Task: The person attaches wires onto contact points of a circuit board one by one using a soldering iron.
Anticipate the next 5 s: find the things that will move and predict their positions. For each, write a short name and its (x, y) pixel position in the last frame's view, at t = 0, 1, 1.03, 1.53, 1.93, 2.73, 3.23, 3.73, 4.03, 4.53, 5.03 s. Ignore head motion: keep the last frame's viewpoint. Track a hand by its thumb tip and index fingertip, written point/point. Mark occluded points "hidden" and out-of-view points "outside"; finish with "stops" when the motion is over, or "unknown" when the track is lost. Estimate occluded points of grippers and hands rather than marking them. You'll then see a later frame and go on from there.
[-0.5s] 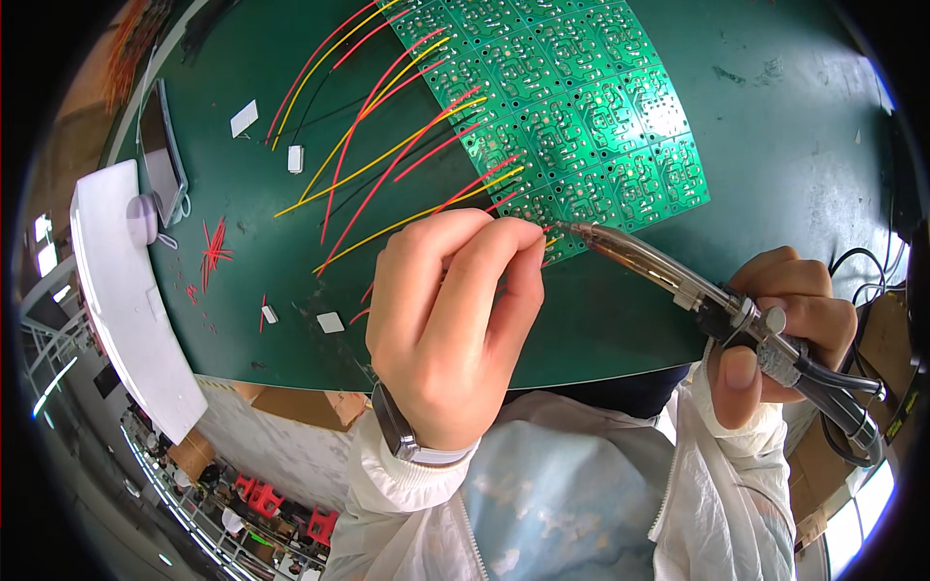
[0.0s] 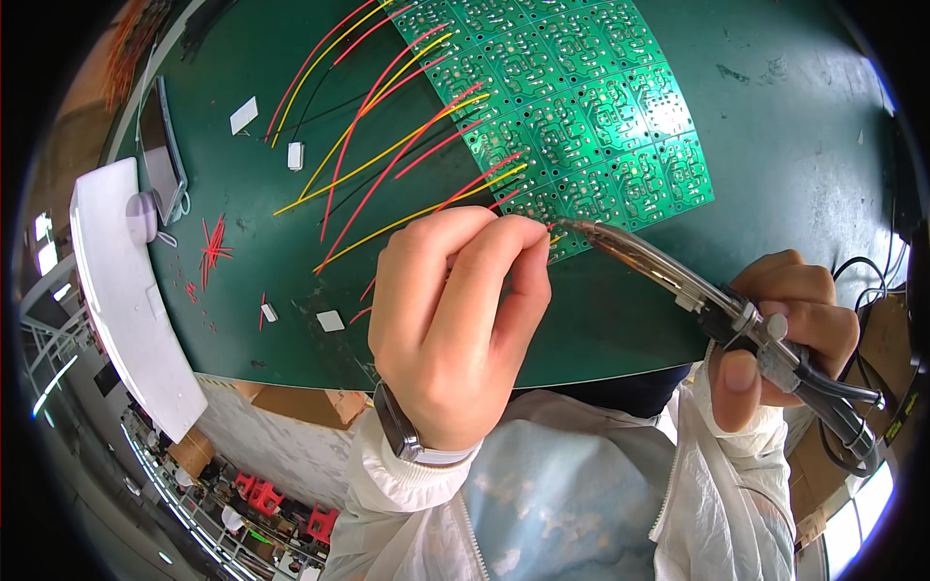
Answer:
soldering iron with solder feed tube: (729, 320) (766, 297) (763, 295) (766, 270) (761, 279) (702, 8) (694, 13) (688, 17) (686, 15) (696, 18) (707, 20)
short red wire: (555, 241) (492, 294) stops
short red wire: hidden (236, 326) (236, 326) hidden hidden (411, 6) (423, 18) (418, 17) (419, 16) (432, 21) (439, 16)
left hand: (515, 246)/(521, 225) (443, 268)/(435, 246) (417, 271)/(403, 248) (268, 296)/(258, 296) (255, 281)/(250, 284) (445, 3)/outside (464, 16)/outside (457, 7)/outside (467, 5)/outside (470, 10)/outside (467, 3)/outside
right hand: (714, 381)/(779, 316) (760, 355)/(814, 288) (763, 347)/(815, 286) (770, 312)/(807, 271) (763, 323)/(800, 282) (738, 22)/(751, 5) (729, 33)/(751, 11) (724, 37)/(755, 7) (722, 33)/outside (732, 41)/(756, 8) (745, 42)/(768, 15)

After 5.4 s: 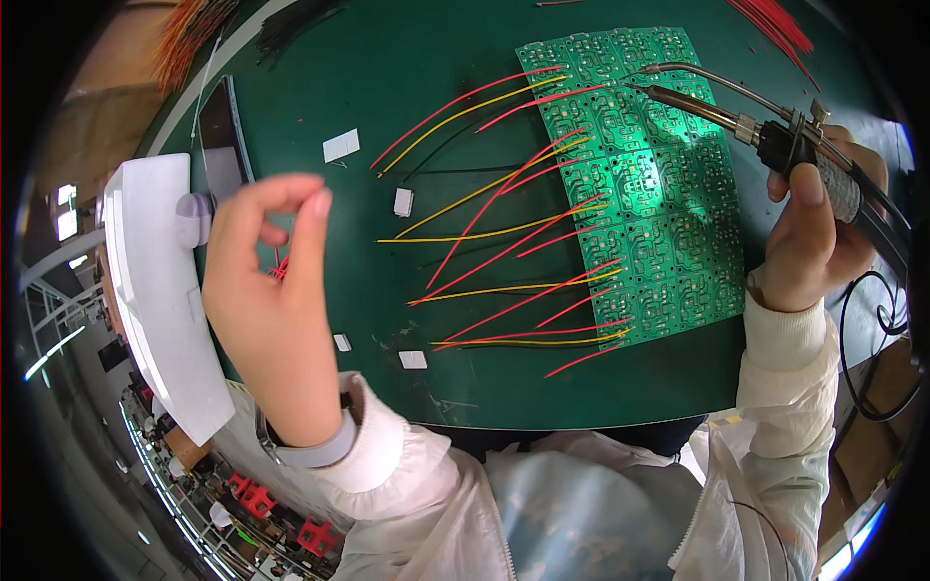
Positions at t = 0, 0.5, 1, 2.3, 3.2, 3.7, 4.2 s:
soldering iron with solder feed tube: (779, 147) (778, 144) (786, 154) (780, 218) (767, 210) stops
short red wire: hidden (298, 248) (257, 233) (573, 157) (566, 157) (570, 156) hidden
left hand: (317, 203)/(309, 199) (291, 254)/(285, 253) (256, 241)/(255, 243) (567, 158)/(584, 144) (563, 155)/(577, 139) (563, 155)/(580, 137) unknown
right hand: (790, 160)/(811, 132) (789, 154)/(808, 128) (798, 169)/(823, 145) (789, 245)/(819, 201) (773, 240)/(813, 188) stops

